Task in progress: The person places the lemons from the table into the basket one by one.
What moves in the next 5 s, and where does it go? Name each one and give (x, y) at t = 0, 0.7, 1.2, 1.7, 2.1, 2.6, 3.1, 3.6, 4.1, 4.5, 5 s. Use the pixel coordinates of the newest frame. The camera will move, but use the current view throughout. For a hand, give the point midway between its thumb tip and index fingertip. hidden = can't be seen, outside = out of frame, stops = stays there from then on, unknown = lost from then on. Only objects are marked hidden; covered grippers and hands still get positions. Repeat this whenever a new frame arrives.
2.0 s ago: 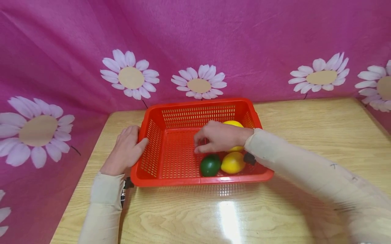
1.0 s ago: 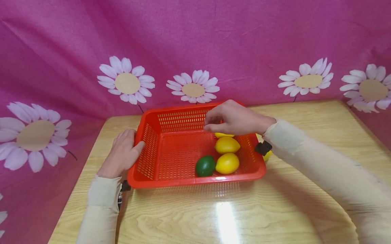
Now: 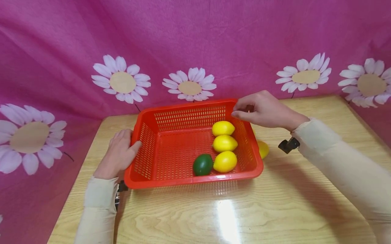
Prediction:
right hand: (235, 117) (243, 117) (246, 118) (247, 120) (248, 121) (252, 124) (254, 131) (254, 139) (252, 148) (254, 151) (252, 152)

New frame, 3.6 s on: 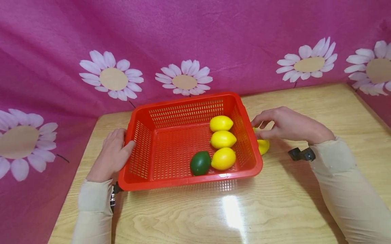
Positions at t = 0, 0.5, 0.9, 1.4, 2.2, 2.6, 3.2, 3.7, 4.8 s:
yellow lemon: (262, 146) (262, 146) (261, 143) (261, 143) (261, 143) (262, 143) (263, 140) (264, 137) (267, 124)
right hand: (253, 134) (252, 144) (253, 147) (252, 148) (252, 150) (252, 149) (255, 144) (259, 138) (263, 126)

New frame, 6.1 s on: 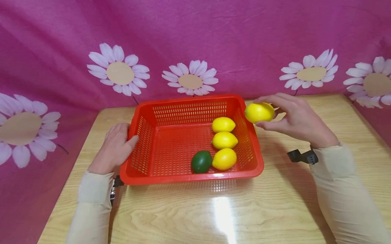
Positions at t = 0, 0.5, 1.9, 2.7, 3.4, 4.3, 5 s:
yellow lemon: (260, 113) (250, 110) (227, 104) (213, 106) (203, 110) (198, 121) (196, 128)
right hand: (257, 115) (247, 113) (225, 106) (211, 108) (202, 112) (195, 123) (193, 131)

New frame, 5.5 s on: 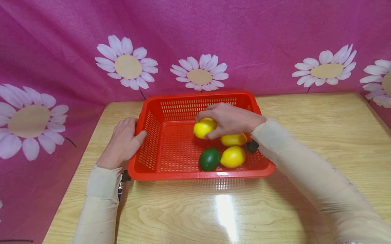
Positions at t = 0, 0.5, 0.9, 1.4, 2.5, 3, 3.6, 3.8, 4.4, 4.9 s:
yellow lemon: (206, 129) (207, 132) (207, 135) (208, 137) stops
right hand: (203, 131) (204, 134) (204, 136) (204, 139) (204, 141) (204, 138) (204, 134) (204, 133) (205, 128) (210, 123)

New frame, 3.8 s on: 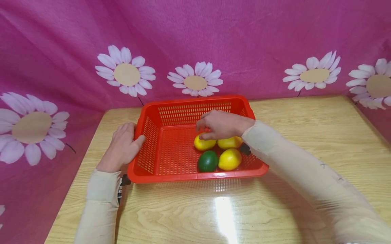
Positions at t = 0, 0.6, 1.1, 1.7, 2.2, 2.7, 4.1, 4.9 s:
right hand: (201, 136) (201, 131) (206, 126) (214, 120) (224, 116) (235, 113) (251, 114) (254, 114)

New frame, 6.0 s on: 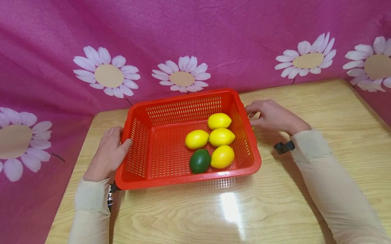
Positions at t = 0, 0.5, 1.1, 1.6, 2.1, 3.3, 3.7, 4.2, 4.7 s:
yellow lemon: (250, 125) (250, 125) (250, 125) (250, 125) (251, 126) (253, 125) (254, 124) (256, 121) (261, 117)
right hand: (243, 121) (242, 126) (244, 128) (244, 130) (241, 134) (243, 132) (245, 129) (250, 123) (254, 119)

